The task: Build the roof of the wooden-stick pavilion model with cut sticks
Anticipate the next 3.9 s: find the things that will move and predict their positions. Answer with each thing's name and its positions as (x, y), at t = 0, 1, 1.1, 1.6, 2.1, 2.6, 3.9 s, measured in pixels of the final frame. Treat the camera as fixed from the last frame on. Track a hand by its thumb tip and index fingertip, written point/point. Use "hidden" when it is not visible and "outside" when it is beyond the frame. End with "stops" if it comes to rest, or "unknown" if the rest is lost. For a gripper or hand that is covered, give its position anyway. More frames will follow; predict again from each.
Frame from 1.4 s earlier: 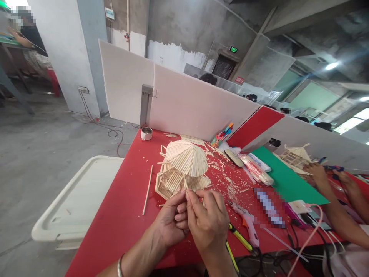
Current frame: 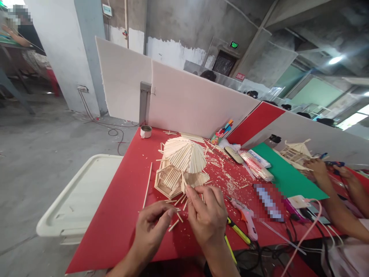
yellow utility knife: hidden hidden hidden (195, 206) (197, 207) (196, 207) (186, 205)
left hand: (174, 206)/(176, 214) (170, 194)/(188, 175) (170, 194)/(188, 175) (166, 196)/(185, 177) (166, 195)/(185, 176) (166, 196)/(185, 176) (169, 198)/(186, 175)

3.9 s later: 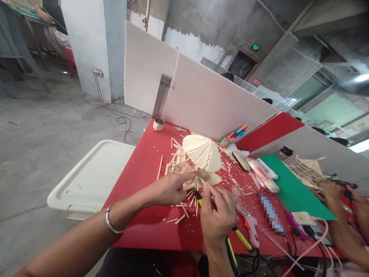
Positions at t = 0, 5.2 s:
yellow utility knife: (200, 201) (230, 216)

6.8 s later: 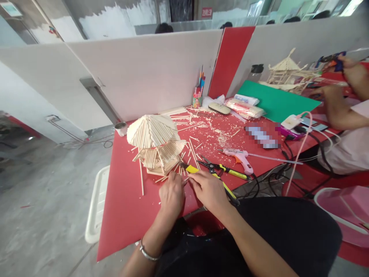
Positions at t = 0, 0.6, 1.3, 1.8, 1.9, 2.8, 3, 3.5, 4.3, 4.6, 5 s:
yellow utility knife: (192, 170) (192, 170) (198, 169) (199, 180) (200, 180) (201, 183) (200, 183) (198, 185) stops
short wooden stick: (186, 179) (181, 173) (170, 170) (173, 173) (173, 173) stops
left hand: (183, 179)/(180, 183) (182, 176)/(183, 175) (174, 174)/(173, 173) (177, 176)/(178, 172) (177, 177)/(178, 173) (177, 177)/(179, 177) (176, 178)/(178, 176) (176, 180)/(177, 179) (176, 179)/(178, 181) (175, 181)/(177, 183) (176, 179)/(179, 179)
right hand: (192, 179)/(187, 176) (187, 173)/(182, 175) (201, 176)/(199, 165) (202, 187)/(194, 171) (202, 187)/(194, 172) (203, 191)/(196, 176) (203, 190)/(196, 174) (203, 192)/(195, 175) stops

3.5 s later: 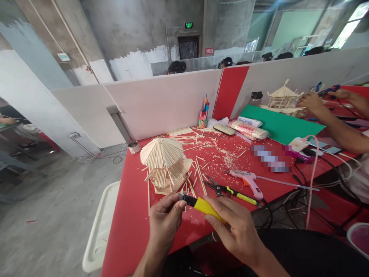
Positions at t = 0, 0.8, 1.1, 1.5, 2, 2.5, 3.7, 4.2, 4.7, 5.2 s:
yellow utility knife: (206, 207) (205, 208) (204, 209) (205, 208) (204, 207) (205, 202) (202, 197) (211, 221) (210, 221) (212, 209)
short wooden stick: (182, 194) (181, 195) (180, 197) (181, 195) (180, 195) (177, 193) (180, 194) (194, 210) (195, 209) (195, 203)
left hand: (185, 200)/(186, 199) (185, 199)/(186, 202) (183, 201)/(185, 203) (185, 199)/(187, 199) (183, 199)/(184, 197) (180, 196)/(182, 194) (182, 197)/(181, 195) (191, 211)/(195, 217) (190, 209)/(194, 215) (198, 203)/(196, 208)
right hand: (210, 215)/(203, 196) (211, 216)/(202, 198) (210, 218)/(203, 198) (209, 216)/(202, 198) (210, 214)/(205, 195) (206, 206)/(208, 196) (207, 203)/(205, 193) (221, 229)/(212, 214) (219, 230)/(209, 216) (212, 213)/(207, 205)

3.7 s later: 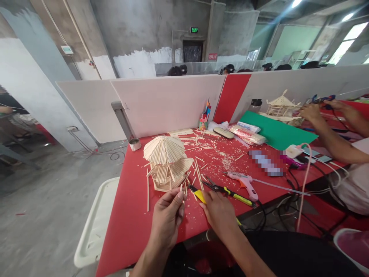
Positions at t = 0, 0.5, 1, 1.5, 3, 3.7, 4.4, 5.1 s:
yellow utility knife: (200, 195) (209, 217) (208, 217) (211, 205) (204, 199) (207, 190) stops
short wooden stick: (181, 189) (192, 207) (194, 206) (195, 199) (196, 198) (199, 189) (198, 184) (198, 186)
left hand: (184, 192)/(182, 191) (189, 208)/(193, 214) (189, 205)/(192, 211) (199, 199)/(196, 204) (200, 200)/(198, 201) (204, 191)/(202, 195) (201, 190)/(199, 189) (204, 192)/(200, 189)
right hand: (205, 202)/(203, 192) (218, 225)/(209, 212) (216, 226)/(207, 213) (211, 209)/(206, 202) (204, 201)/(199, 206) (205, 192)/(205, 203) (207, 193)/(199, 183) (207, 195)/(201, 177)

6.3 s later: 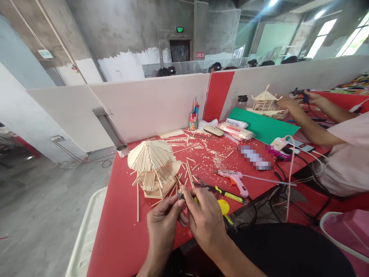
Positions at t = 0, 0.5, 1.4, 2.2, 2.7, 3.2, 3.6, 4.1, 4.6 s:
yellow utility knife: (195, 199) (186, 196) hidden (167, 205) (168, 206) hidden hidden hidden hidden
short wooden stick: (180, 193) (173, 194) (162, 195) (158, 191) (158, 189) (160, 182) stops
left hand: (183, 200)/(183, 197) (178, 199)/(178, 197) (161, 192)/(167, 193) (152, 191)/(157, 190) (154, 192)/(157, 198) (161, 187)/(163, 201) (163, 182)/(162, 201) (164, 181)/(160, 204) (164, 183)/(161, 200)
right hand: (188, 201)/(183, 186) (188, 198)/(183, 184) (170, 201)/(163, 196) (167, 197)/(161, 194) (167, 195)/(162, 194) (165, 189)/(162, 187) (165, 190)/(160, 187) (163, 189)/(161, 188) (163, 188)/(162, 185)

